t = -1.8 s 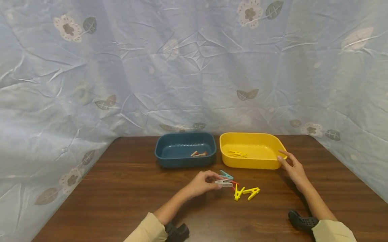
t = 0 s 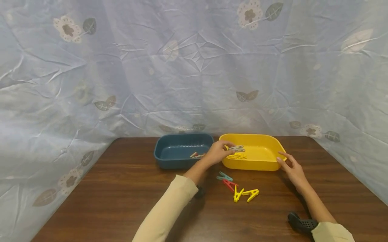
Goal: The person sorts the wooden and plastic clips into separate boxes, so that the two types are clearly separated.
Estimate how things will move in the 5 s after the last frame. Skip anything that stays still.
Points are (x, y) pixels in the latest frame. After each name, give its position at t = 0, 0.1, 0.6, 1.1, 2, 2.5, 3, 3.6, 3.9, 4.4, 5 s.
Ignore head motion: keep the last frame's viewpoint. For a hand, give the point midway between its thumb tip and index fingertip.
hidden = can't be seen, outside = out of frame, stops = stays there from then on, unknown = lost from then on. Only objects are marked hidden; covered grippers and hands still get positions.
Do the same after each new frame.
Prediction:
left hand: (235, 149) (235, 148) (237, 147) (236, 150) (237, 151) (237, 150) (237, 149) (238, 147) (238, 147) (238, 159) (223, 170)

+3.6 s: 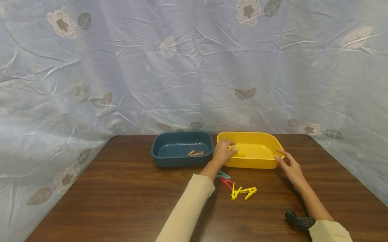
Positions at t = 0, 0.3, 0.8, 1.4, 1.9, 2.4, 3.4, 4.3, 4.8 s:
light blue plastic clip: (224, 175) (224, 175) (224, 175) (224, 175) (223, 174) (223, 174) (224, 173) (229, 172) (231, 164)
left hand: (236, 147) (236, 147) (235, 160) (220, 170) (220, 175) (218, 175) (218, 173) (224, 172) (226, 164)

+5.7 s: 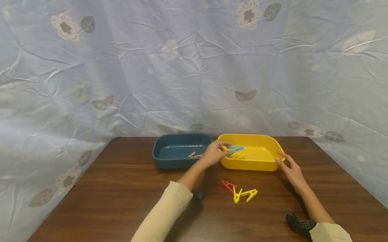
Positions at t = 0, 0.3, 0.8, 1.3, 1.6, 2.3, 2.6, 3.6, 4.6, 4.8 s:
left hand: (232, 149) (234, 147) (236, 150) (235, 149) (236, 149) (236, 149) (236, 148) (236, 164) (228, 185) (227, 183)

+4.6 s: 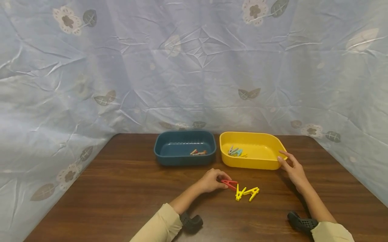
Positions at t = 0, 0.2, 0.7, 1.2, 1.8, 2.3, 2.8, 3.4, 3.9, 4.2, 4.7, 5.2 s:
red plastic clip: (230, 184) (229, 182) (229, 181) (229, 180) (229, 179) (230, 177) (236, 171) (243, 158) (246, 150) (251, 151) stops
left hand: (228, 183) (228, 181) (227, 181) (227, 180) (228, 178) (229, 176) (235, 172) (243, 158) (246, 151) (250, 151) stops

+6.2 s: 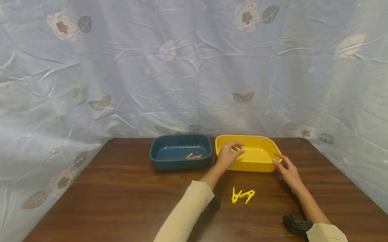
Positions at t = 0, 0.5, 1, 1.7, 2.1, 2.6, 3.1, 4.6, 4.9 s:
yellow plastic clip: (235, 196) (235, 196) (235, 196) (234, 195) (234, 195) (237, 199) (237, 198) (240, 184) (242, 177)
left hand: (243, 148) (244, 160) (240, 180) (231, 191) (232, 190) (232, 194) (232, 195) (234, 182) (237, 176)

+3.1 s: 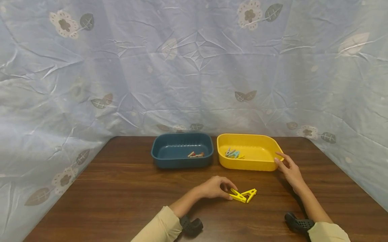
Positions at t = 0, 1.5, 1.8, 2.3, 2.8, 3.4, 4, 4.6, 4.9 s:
yellow plastic clip: (238, 196) (241, 182) (244, 176) (246, 162) (246, 151) (243, 150) (242, 152) (242, 152) (240, 157)
left hand: (234, 194) (236, 181) (239, 175) (242, 162) (243, 151) stops

